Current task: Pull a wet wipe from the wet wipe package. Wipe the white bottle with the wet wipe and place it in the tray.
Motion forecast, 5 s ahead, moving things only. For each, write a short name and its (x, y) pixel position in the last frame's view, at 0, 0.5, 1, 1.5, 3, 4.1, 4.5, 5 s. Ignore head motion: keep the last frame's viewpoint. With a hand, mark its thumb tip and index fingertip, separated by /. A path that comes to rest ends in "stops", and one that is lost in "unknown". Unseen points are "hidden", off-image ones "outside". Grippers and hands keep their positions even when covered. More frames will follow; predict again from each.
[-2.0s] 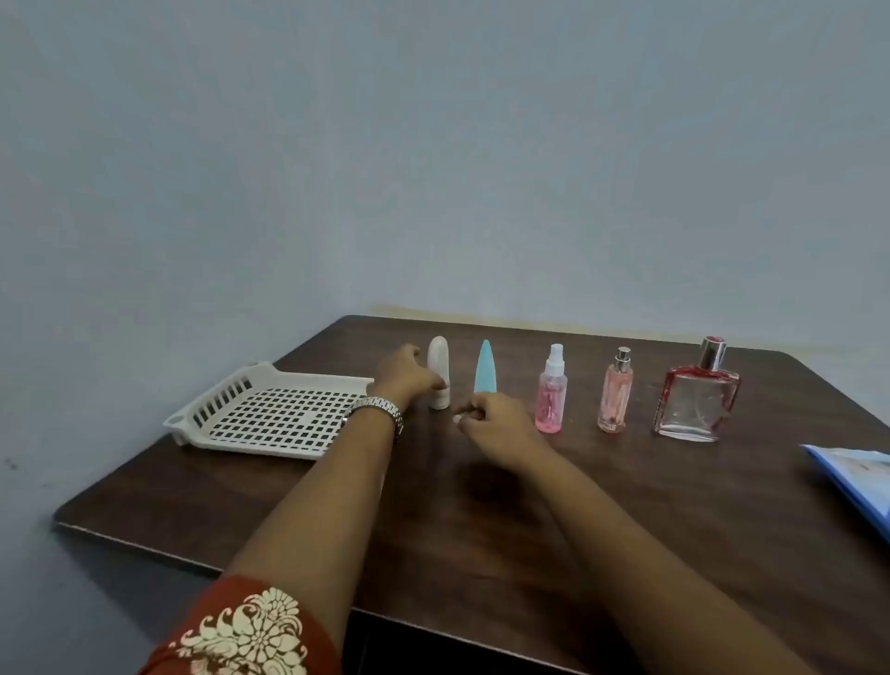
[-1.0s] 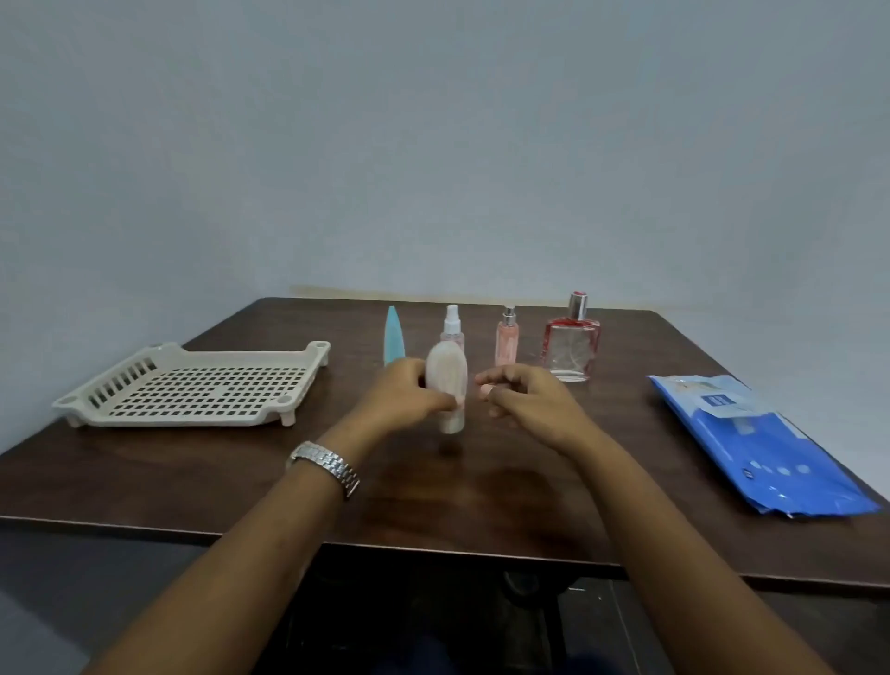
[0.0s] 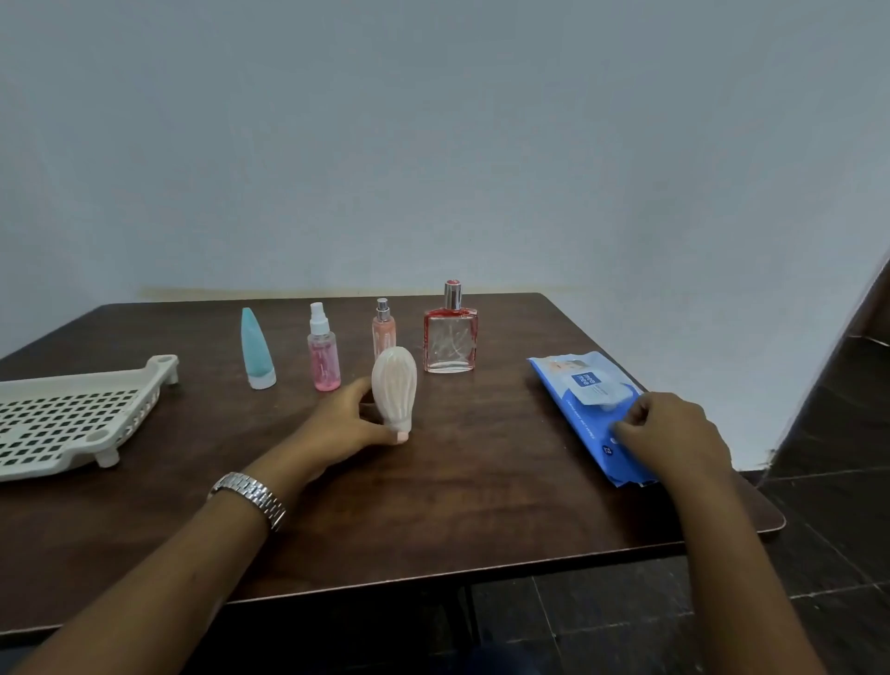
white wet wipe: hidden (602, 390) (608, 369) (569, 343) (469, 418) (421, 466) (419, 469) (411, 432)
left hand: (408, 438)/(396, 383) (407, 432)/(400, 398) (405, 432)/(399, 400) (405, 429)/(399, 400) (400, 429)/(390, 425) (400, 468)/(403, 457) (393, 455)/(386, 461) (421, 445)/(410, 388)
right hand: (626, 421)/(627, 426) (619, 393)/(607, 385) (653, 348)/(650, 341) (606, 354)/(614, 345) (478, 404)/(461, 398) (433, 462)/(440, 454) (430, 438)/(443, 474) (423, 461)/(384, 446)

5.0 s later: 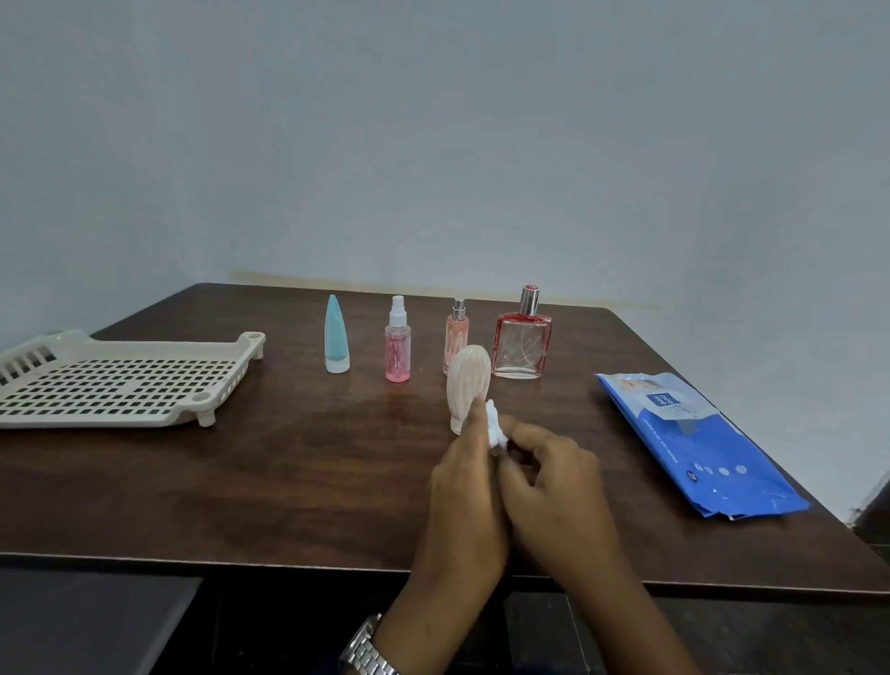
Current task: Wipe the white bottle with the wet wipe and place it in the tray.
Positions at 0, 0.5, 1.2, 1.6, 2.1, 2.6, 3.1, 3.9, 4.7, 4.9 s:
white wet wipe: (494, 427) (496, 440) (500, 452) (499, 435) (538, 362) (510, 380) (487, 396) (490, 390) (484, 403) (482, 398)
left hand: (505, 440)/(494, 385) (478, 445)/(512, 401) (456, 460)/(491, 472) (468, 438)/(483, 432) (470, 444)/(448, 393) (484, 424)/(473, 399) (477, 419)/(473, 402) (484, 418)/(476, 406) stops
right hand: (502, 458)/(466, 438) (508, 459)/(508, 390) (530, 436)/(510, 456) (493, 444)/(501, 428) (532, 366)/(539, 353) (506, 382)/(510, 369) (481, 405)/(479, 391) (485, 395)/(481, 383) stops

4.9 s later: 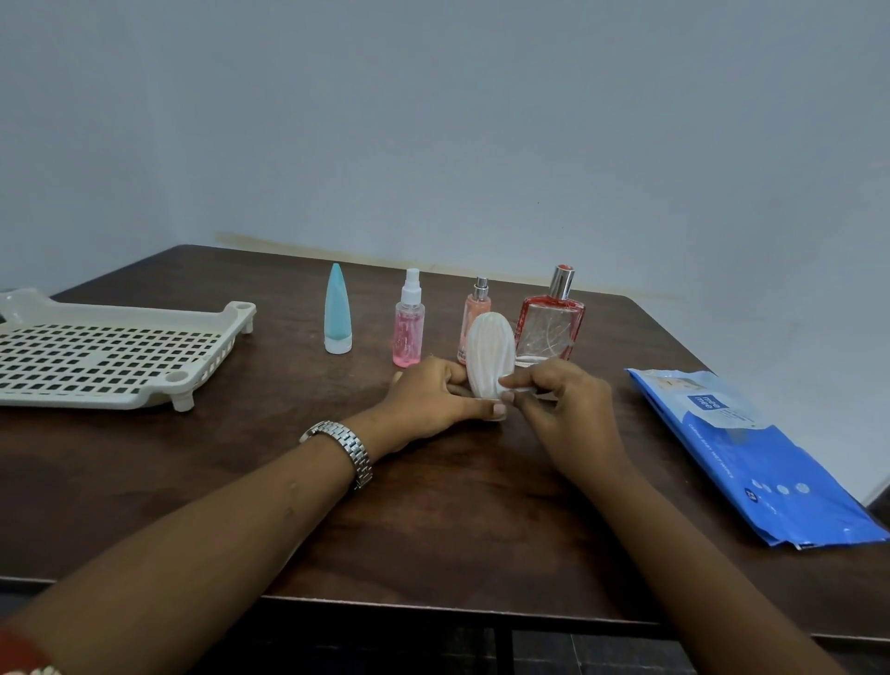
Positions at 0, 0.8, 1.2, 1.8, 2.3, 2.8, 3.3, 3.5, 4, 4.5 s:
white squeeze bottle: (489, 362) (490, 360) (483, 356) (480, 351) (474, 356) (484, 336) (493, 347) (472, 382) (468, 388) (508, 354)
left hand: (517, 412)/(499, 400) (509, 410)/(490, 403) (506, 408)/(478, 406) (504, 407)/(471, 409) (500, 408)/(465, 404) (486, 404)/(471, 402) (471, 392)/(473, 402) (498, 412)/(467, 404) (494, 405)/(470, 405) (502, 410)/(492, 411)
right hand: (515, 394)/(506, 379) (514, 399)/(497, 385) (514, 385)/(496, 372) (507, 406)/(484, 396) (507, 404)/(481, 383) (502, 419)/(476, 399) (495, 406)/(493, 415) (491, 376)/(471, 356) (483, 384)/(464, 361) (484, 416)/(482, 403)

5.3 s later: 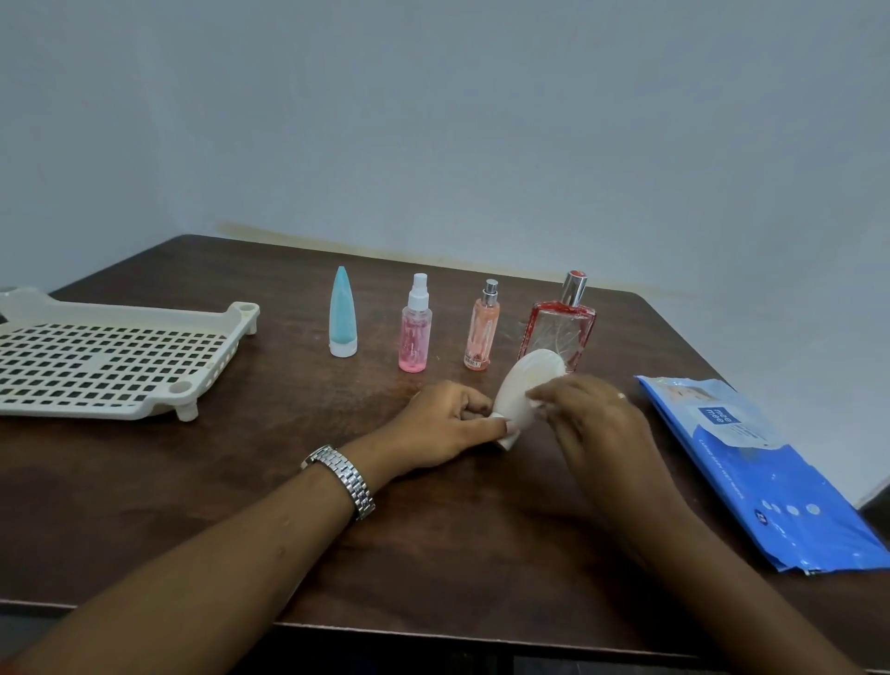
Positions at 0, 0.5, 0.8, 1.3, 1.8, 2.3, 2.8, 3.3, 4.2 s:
white squeeze bottle: (524, 394) (524, 394) (520, 387) (516, 379) (519, 385) (512, 394) (510, 396) (501, 400) (499, 404)
white wet wipe: (537, 401) (565, 385) (558, 392) (554, 382) (564, 358) (525, 394) hidden hidden (492, 392)
left hand: (520, 425)/(505, 437) (515, 418)/(499, 443) (503, 407)/(503, 429) (496, 399)/(505, 421) (511, 425)/(501, 426) (515, 434)/(488, 430) stops
right hand: (552, 414)/(534, 396) (568, 399)/(555, 378) (557, 401)/(546, 379) (548, 391)/(540, 369) (559, 361)/(549, 346) (523, 402)/(521, 384) (504, 421)/(508, 389) (507, 450)/(496, 400) (490, 395)/(493, 395)

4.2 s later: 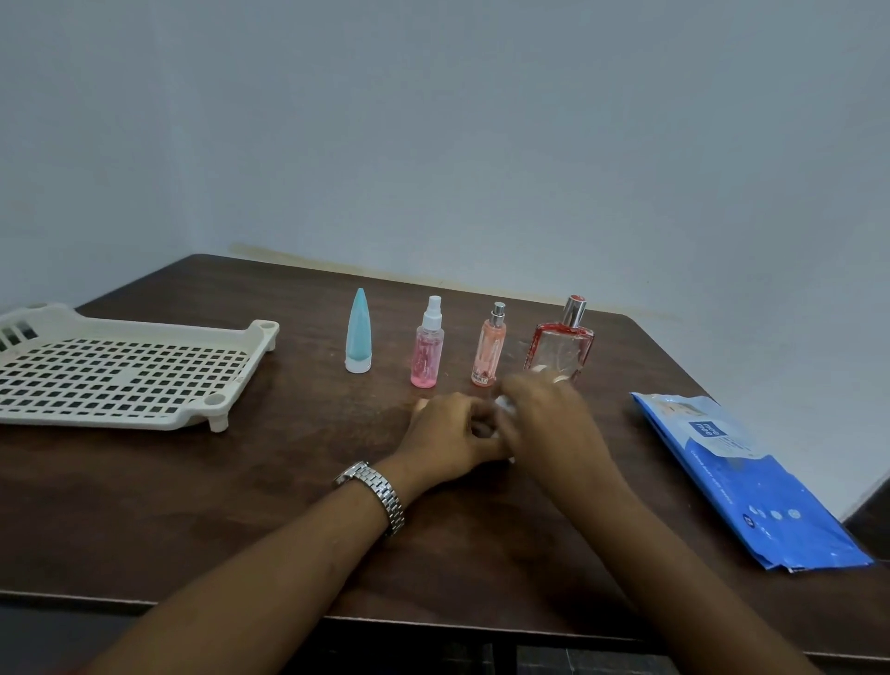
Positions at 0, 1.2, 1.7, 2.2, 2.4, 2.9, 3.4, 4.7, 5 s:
white squeeze bottle: (509, 416) (516, 411) (522, 404) (510, 410) (515, 410) (517, 384) (498, 358) (505, 382) (511, 377)
white wet wipe: (503, 405) (523, 387) (562, 390) (556, 390) (554, 390) (547, 389) (529, 354) (522, 360) (545, 348)
left hand: (522, 442)/(495, 441) (528, 441)/(501, 435) (519, 436)/(503, 432) (517, 438)/(507, 434) (519, 437)/(509, 432) (503, 408)/(506, 428) (472, 365)/(510, 377) (485, 377)/(503, 385) (480, 370)/(497, 384)
right hand: (502, 407)/(504, 408) (530, 397)/(519, 376) (557, 385)/(556, 377) (518, 411)/(504, 390) (526, 410)/(515, 385) (545, 393)/(534, 371) (530, 361)/(524, 341) (538, 367)/(513, 345) (554, 348)/(540, 328)

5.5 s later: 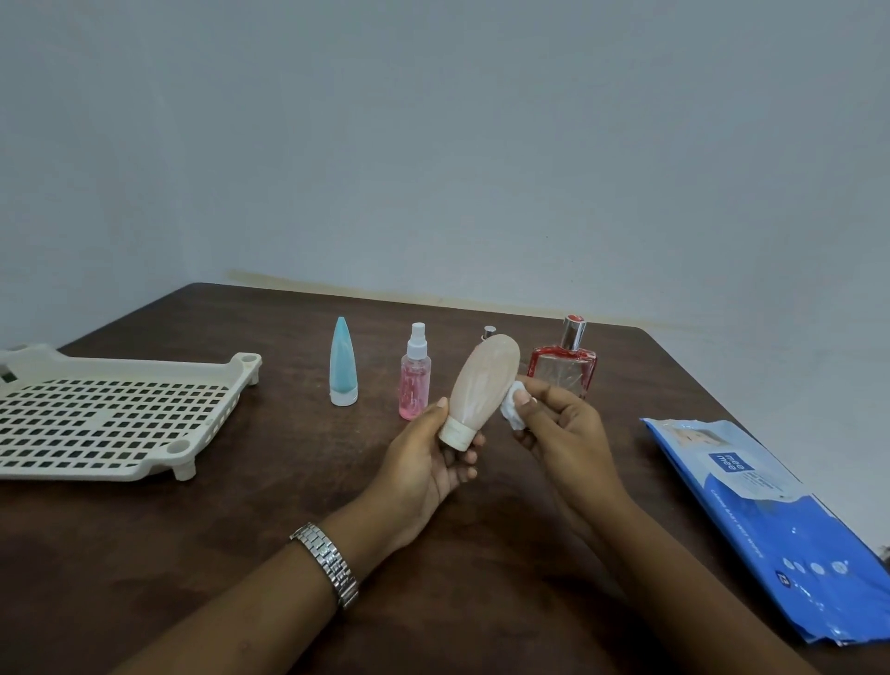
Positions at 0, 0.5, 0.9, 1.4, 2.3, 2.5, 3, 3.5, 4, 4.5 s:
white squeeze bottle: (481, 388) (473, 412) (449, 400) (456, 409) (463, 418) (481, 425) (452, 403) (481, 426) (461, 424) (480, 435)
white wet wipe: (513, 405) (516, 387) (477, 420) (491, 411) (495, 402) (521, 384) (456, 438) (513, 378) (465, 427) (493, 396)
left hand: (448, 399)/(484, 405) (436, 384)/(479, 404) (416, 377)/(472, 418) (413, 381)/(476, 436) (418, 381)/(481, 427) (434, 391)/(489, 414) (409, 378)/(463, 411) (444, 385)/(488, 415) (430, 383)/(476, 441) (435, 396)/(494, 422)
right hand: (516, 393)/(504, 378) (519, 385)/(508, 360) (472, 431)/(471, 411) (483, 424)/(483, 403) (504, 408)/(487, 382) (528, 389)/(518, 362) (454, 449)/(442, 417) (538, 393)/(516, 362) (480, 430)/(456, 405) (522, 412)/(497, 385)

